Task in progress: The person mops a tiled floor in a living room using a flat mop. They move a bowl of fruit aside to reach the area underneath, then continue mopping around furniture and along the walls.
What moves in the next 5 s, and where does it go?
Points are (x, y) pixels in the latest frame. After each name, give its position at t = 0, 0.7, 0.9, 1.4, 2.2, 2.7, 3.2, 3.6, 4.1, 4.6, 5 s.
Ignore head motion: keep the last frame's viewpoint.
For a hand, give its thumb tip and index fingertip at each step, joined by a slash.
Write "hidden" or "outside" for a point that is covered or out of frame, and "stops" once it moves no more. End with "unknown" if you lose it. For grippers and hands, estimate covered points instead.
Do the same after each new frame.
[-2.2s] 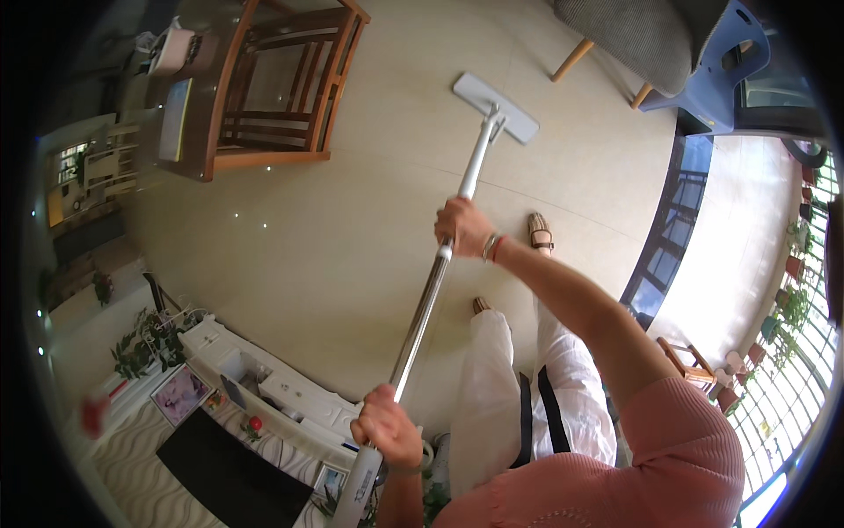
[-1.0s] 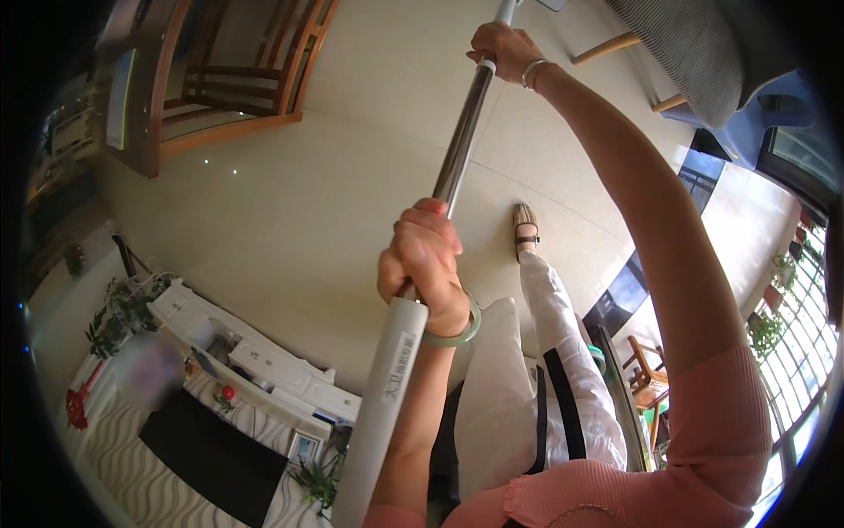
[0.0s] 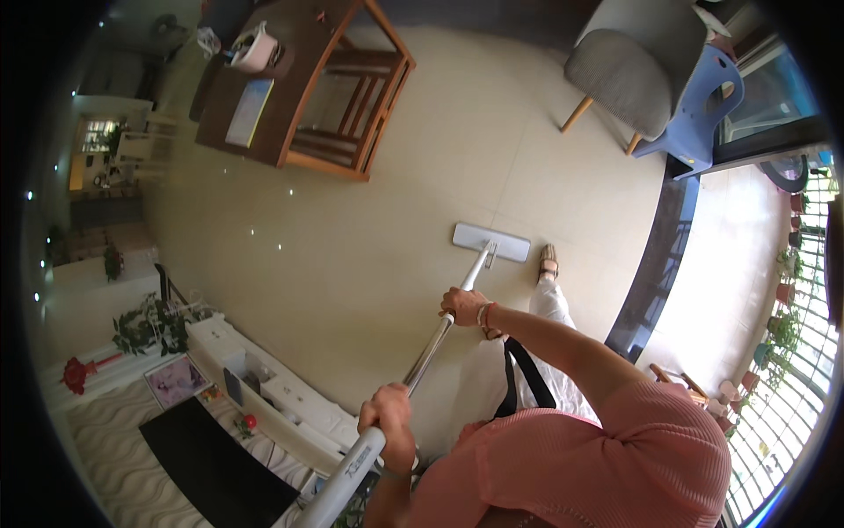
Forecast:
white and silver flat mop: (448, 318) (507, 85) (518, 35) outside outside outside outside outside outside outside outside
left hand: (390, 399)/(394, 418) (523, 87)/(499, 90) (519, 20)/(500, 17) outside outside outside outside outside outside outside outside
right hand: (444, 317)/(447, 316) (486, 115)/(501, 118) (498, 67)/(509, 70) (513, 21)/(517, 25) outside outside outside (287, 12)/(289, 10) (269, 16)/(275, 15) (281, 2)/outside outside

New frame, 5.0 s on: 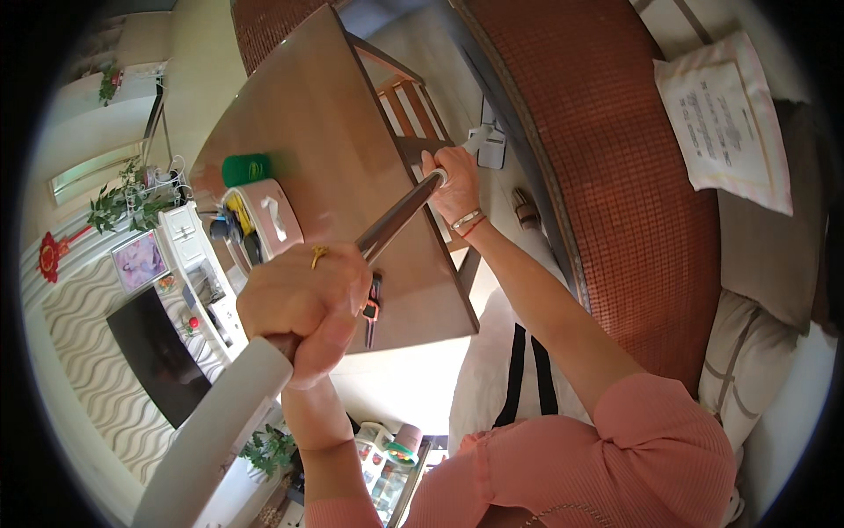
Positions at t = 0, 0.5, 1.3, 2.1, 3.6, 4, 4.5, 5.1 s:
white and silver flat mop: (439, 177) (487, 304) (447, 181) (496, 341) (434, 180) (469, 295) (489, 416) (474, 449)
left hand: (349, 321)/(310, 336) (438, 458)/(403, 460) (411, 308)/(423, 331) (463, 475)/(458, 488) (384, 300)/(389, 332) (418, 436)/(419, 453) (447, 498)/(445, 509) (445, 525)/outside
right hand: (425, 155)/(438, 172) (461, 254)/(474, 268) (428, 174)/(444, 172) (472, 295)/(485, 306) (412, 155)/(429, 162) (447, 250)/(463, 261) (479, 362)/(490, 370) (469, 395)/(483, 402)

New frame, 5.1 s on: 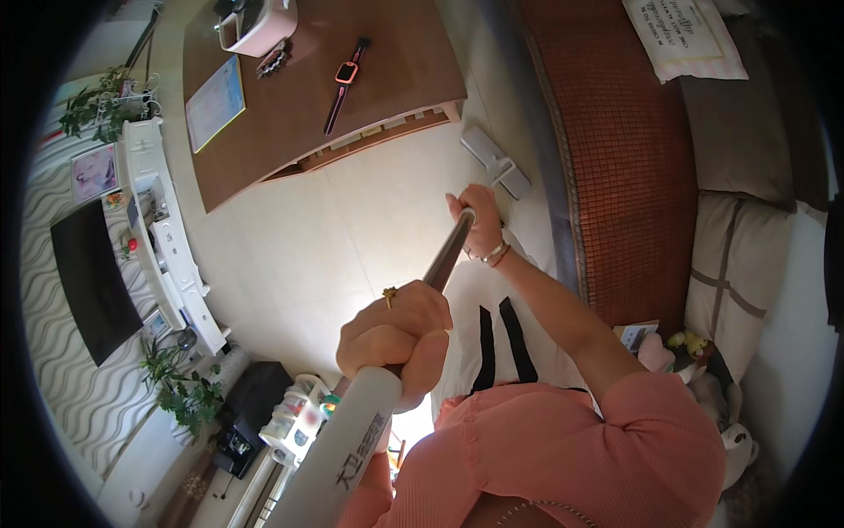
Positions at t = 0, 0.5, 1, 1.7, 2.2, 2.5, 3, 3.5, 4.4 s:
white and silver flat mop: (468, 215) (472, 111) (497, 102) (479, 194) (416, 286) (324, 324) (305, 335) (373, 281) (257, 297)
left hand: (432, 325)/(407, 361) (502, 220)/(479, 242) (529, 216)/(512, 234) (419, 306)/(416, 330) (359, 368)/(339, 379) (275, 409)/(263, 417) (271, 436)/(263, 437) (322, 353)/(303, 359) (223, 367)/(225, 373)
right hand: (445, 200)/(463, 211) (450, 115)/(469, 118) (471, 100)/(484, 110) (460, 194)/(465, 195) (431, 256)/(438, 268) (334, 298)/(342, 308) (321, 310)/(333, 316) (403, 257)/(413, 264) (281, 277)/(282, 281)

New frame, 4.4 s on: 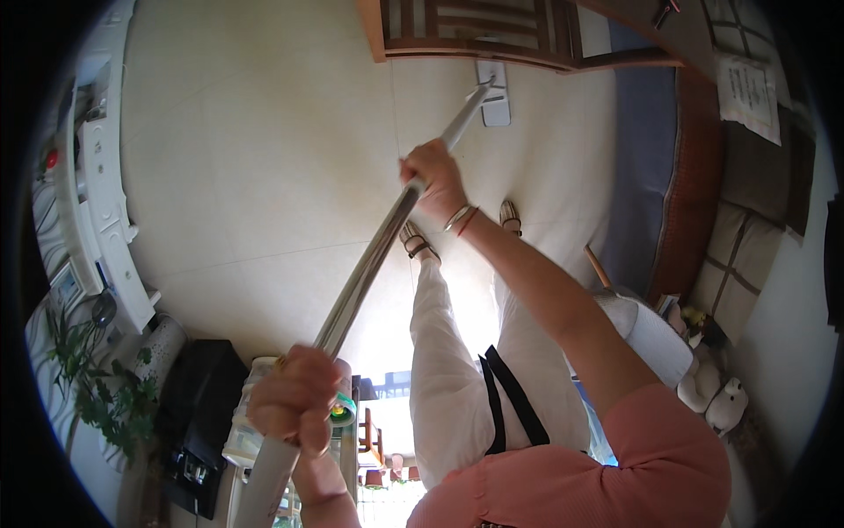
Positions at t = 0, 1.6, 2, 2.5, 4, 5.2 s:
white and silver flat mop: (415, 186) (400, 288) (596, 212) (447, 253) (581, 256) (628, 243)
left hand: (319, 405)/(305, 419) outside (590, 360)/(572, 376) (343, 518)/(339, 511) (558, 338)/(539, 352) (643, 335)/(613, 352)
right hand: (403, 170)/(412, 177) (365, 268)/(378, 271) (546, 196)/(554, 203) (416, 236)/(422, 239) (546, 246)/(553, 250) (579, 226)/(583, 228)

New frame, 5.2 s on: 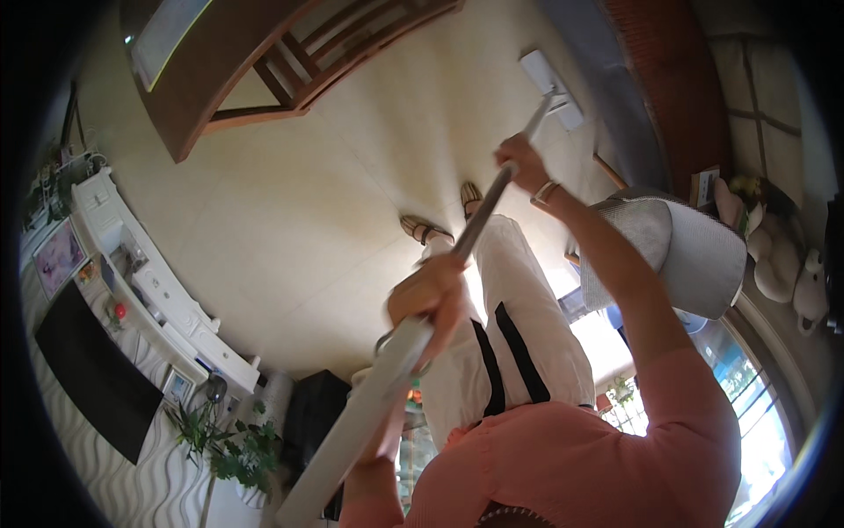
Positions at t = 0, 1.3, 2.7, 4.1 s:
white and silver flat mop: (509, 169) (407, 195) (299, 296) (444, 220)
left hand: (446, 303)/(437, 324) (278, 314)/(292, 321) (187, 414)/(203, 418) (306, 276)/(302, 296)
right hand: (495, 165)/(499, 165) (415, 189)/(412, 187) (307, 279)/(308, 280) (437, 209)/(440, 210)

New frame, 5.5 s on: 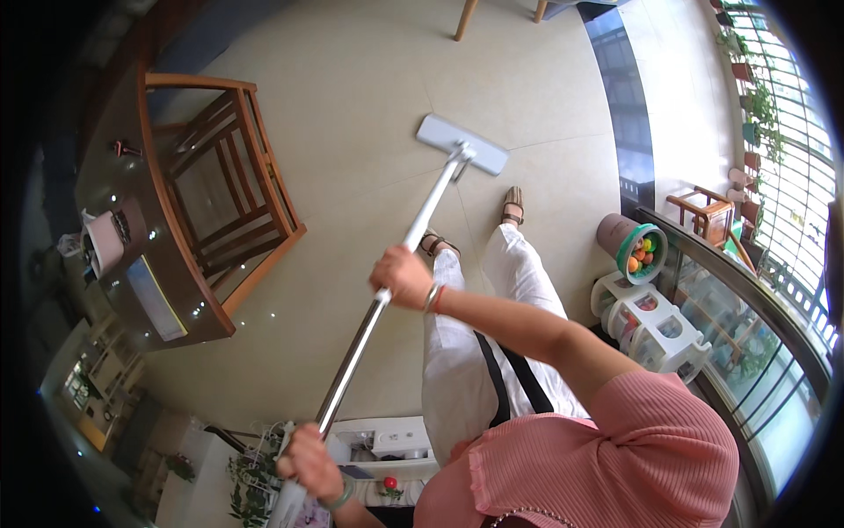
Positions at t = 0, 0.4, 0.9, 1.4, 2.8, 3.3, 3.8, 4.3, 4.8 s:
white and silver flat mop: (382, 296) (445, 253) (641, 127) (642, 214) (637, 392) (654, 370) (582, 385) (436, 414) (553, 385)
left hand: (299, 451)/(306, 464) (335, 431)/(361, 440) (625, 153)/(623, 175) (631, 245)/(621, 262) (650, 456)/(651, 458) (659, 425)/(659, 429) (577, 458)/(566, 466) (415, 526)/outside (526, 458)/(512, 463)
right hand: (384, 283)/(383, 283) (439, 249)/(442, 247) (610, 122)/(608, 123) (611, 207)/(611, 206) (610, 341)/(603, 348) (638, 321)/(631, 326) (553, 341)/(552, 346) (400, 377)/(402, 378) (528, 350)/(528, 351)

